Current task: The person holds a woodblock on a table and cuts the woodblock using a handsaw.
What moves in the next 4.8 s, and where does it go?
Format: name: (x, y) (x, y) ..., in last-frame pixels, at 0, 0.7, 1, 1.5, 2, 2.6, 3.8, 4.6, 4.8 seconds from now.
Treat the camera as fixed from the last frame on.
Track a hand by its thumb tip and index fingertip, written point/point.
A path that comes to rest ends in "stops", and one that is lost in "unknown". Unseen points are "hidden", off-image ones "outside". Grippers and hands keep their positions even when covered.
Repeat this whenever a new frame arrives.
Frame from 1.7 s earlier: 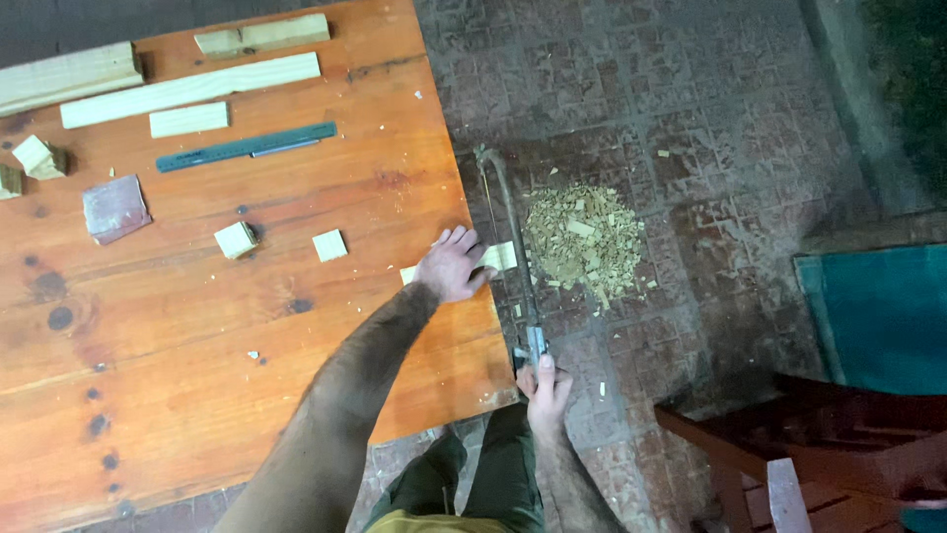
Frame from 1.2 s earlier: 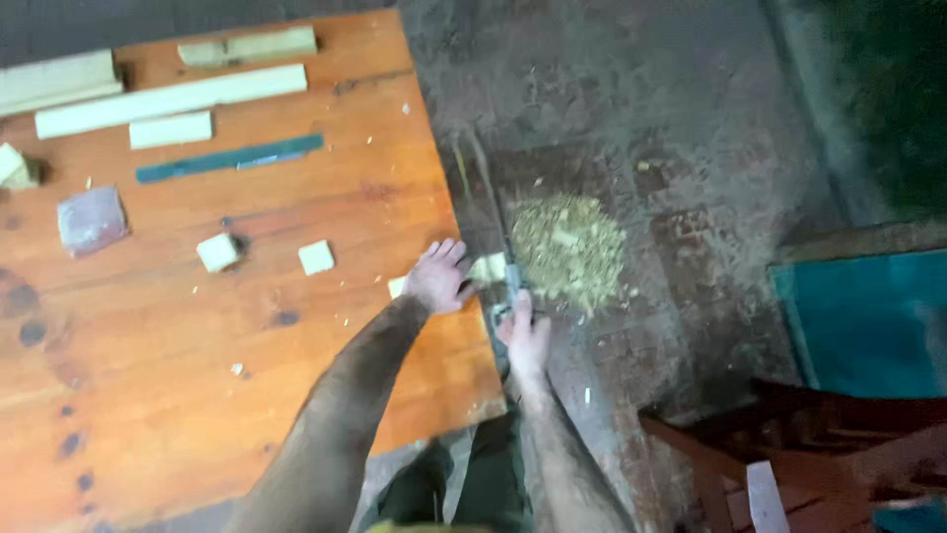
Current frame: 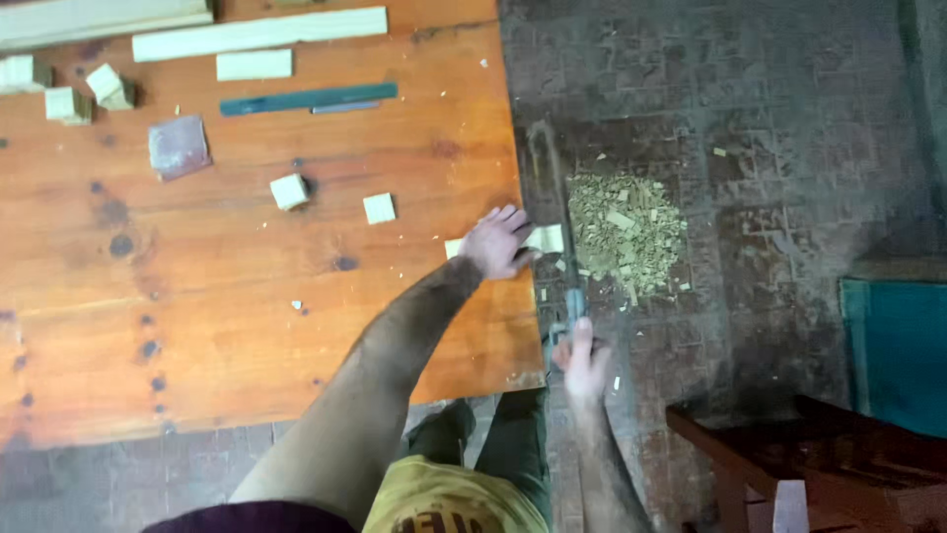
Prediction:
metal-framed hacksaw: (567, 241) (580, 246) (568, 213) (571, 221) (554, 225) (573, 237) (564, 220) (563, 200) (570, 254)
right hand: (587, 312)/(564, 345) (604, 329)/(583, 371) (588, 290)/(569, 333) (594, 297)/(571, 342) (573, 311)/(556, 356) (594, 313)/(572, 358) (585, 283)/(561, 332) (581, 269)/(560, 315) (589, 320)/(574, 353)

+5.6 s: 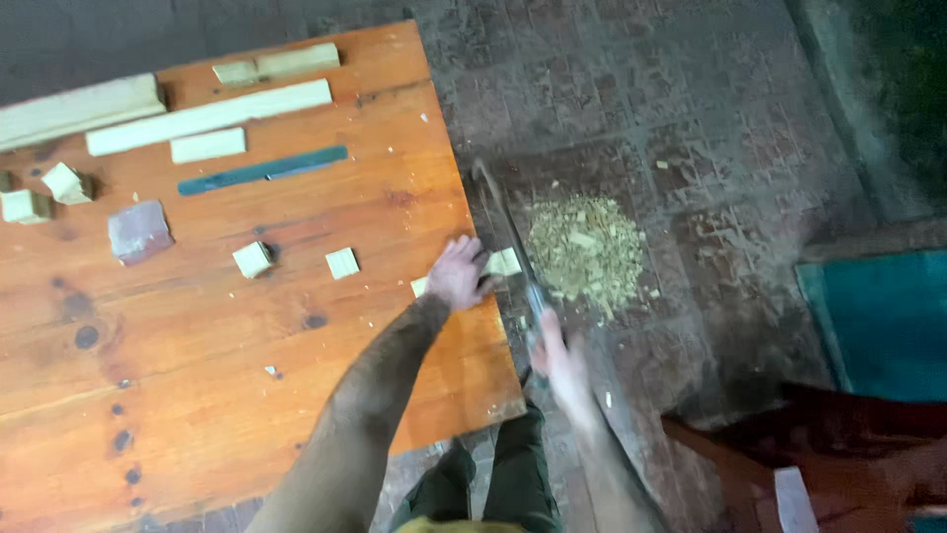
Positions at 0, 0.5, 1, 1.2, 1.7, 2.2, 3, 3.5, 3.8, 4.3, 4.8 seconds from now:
metal-framed hacksaw: (519, 255) (528, 262) (523, 269) (508, 235) (504, 235) (516, 239) (525, 273) (515, 242) (529, 273) (522, 250) (531, 280)
right hand: (543, 312)/(540, 356) (554, 312)/(550, 343) (548, 313)/(543, 353) (530, 272)/(526, 316) (525, 270)/(524, 315) (539, 282)/(534, 320) (561, 347)/(550, 391) (538, 300)/(530, 342) (567, 337)/(557, 391) (547, 297)/(538, 349) (564, 348)/(555, 392)

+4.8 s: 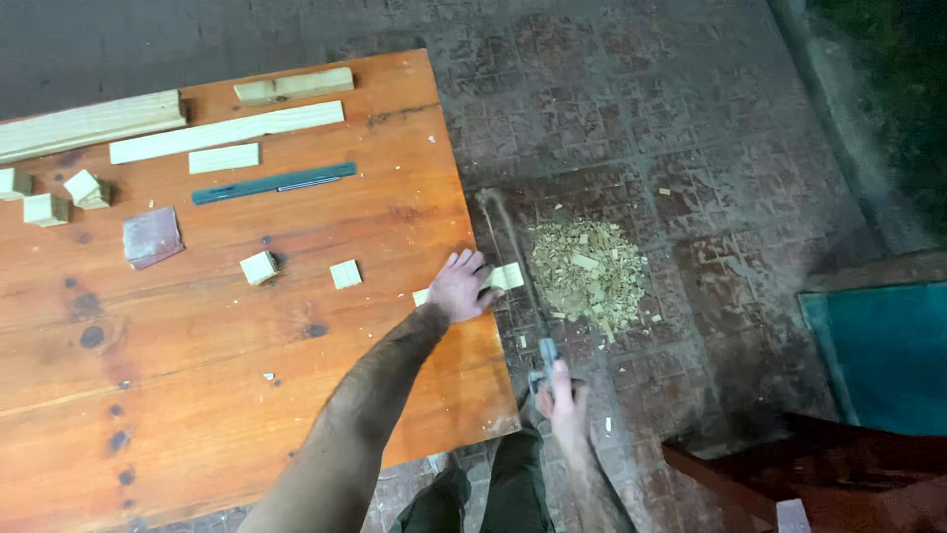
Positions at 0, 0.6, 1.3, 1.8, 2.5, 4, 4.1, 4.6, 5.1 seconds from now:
metal-framed hacksaw: (528, 290) (530, 295) (512, 250) (520, 255) (527, 282) (527, 291) (527, 285) (521, 288) (530, 298)
right hand: (559, 358)/(550, 402) (560, 354)/(546, 407) (536, 294)/(524, 343) (546, 292)/(539, 339) (549, 324)/(541, 376) (555, 341)/(547, 393) (552, 339)/(545, 399) (554, 347)/(547, 403) (557, 363)/(548, 419)

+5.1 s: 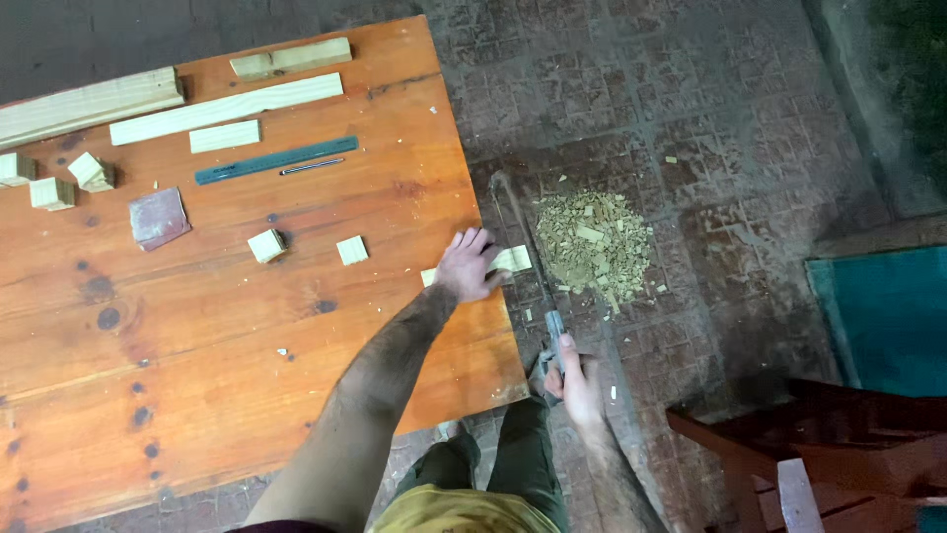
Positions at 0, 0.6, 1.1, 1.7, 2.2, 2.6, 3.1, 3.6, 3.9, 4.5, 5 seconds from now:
metal-framed hacksaw: (537, 271) (536, 290) (530, 281) (523, 266) (528, 247) (532, 267) (529, 254) (532, 252) (541, 293) (537, 263) (532, 265)
left hand: (507, 278)/(493, 260) (514, 286)/(500, 263) (514, 292)/(499, 270) stops
right hand: (564, 335)/(555, 389) (570, 364)/(565, 413) (560, 351)/(549, 393) (549, 326)/(540, 369) (549, 310)/(537, 358) (565, 328)/(547, 383) (559, 311)/(544, 356) (561, 316)/(542, 365) (573, 366)/(560, 403) (565, 343)/(547, 380) (562, 348)/(549, 384)

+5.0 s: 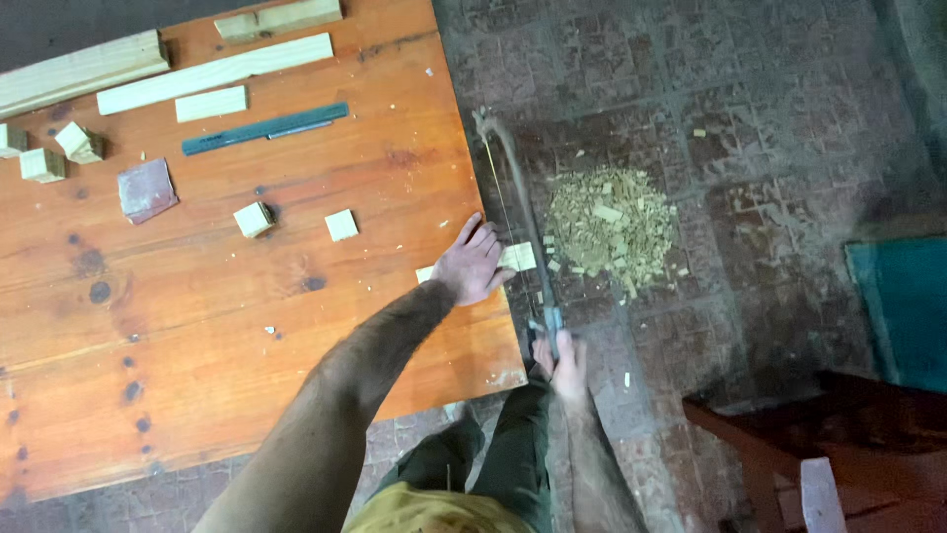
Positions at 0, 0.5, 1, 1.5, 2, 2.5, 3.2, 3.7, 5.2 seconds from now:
metal-framed hacksaw: (534, 244) (543, 271) (537, 261) (541, 258) (541, 253) (544, 245) (541, 246) (535, 240) (545, 254)
right hand: (563, 334)/(550, 371) (577, 358)/(561, 395) (564, 349)/(550, 387) (571, 346)/(554, 376) (566, 347)/(552, 380) (566, 329)/(549, 364) (571, 339)/(551, 384) (566, 320)/(550, 368) (576, 335)/(549, 352)

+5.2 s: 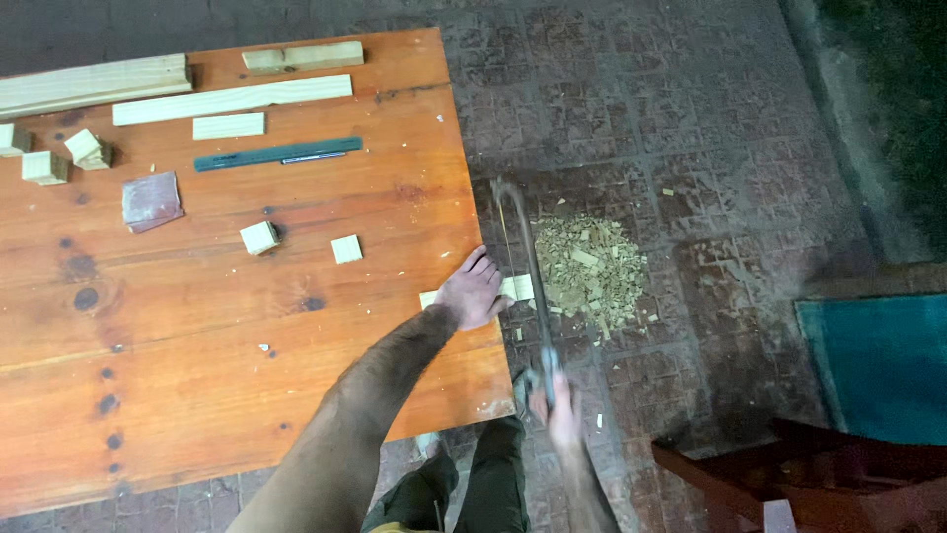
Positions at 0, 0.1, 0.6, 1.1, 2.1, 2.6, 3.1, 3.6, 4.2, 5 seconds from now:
metal-framed hacksaw: (536, 292) (530, 266) (531, 264) (533, 270) (525, 265) (524, 277) (535, 287) (527, 270) (525, 268) (534, 299)
right hand: (563, 369)/(536, 385) (556, 347)/(529, 363) (553, 345)/(534, 387) (557, 342)/(536, 390) (542, 308)/(530, 357) (536, 315)/(528, 362) (534, 334)/(526, 354) (541, 308)/(525, 323) (537, 321)/(523, 339) (550, 351)/(537, 374)

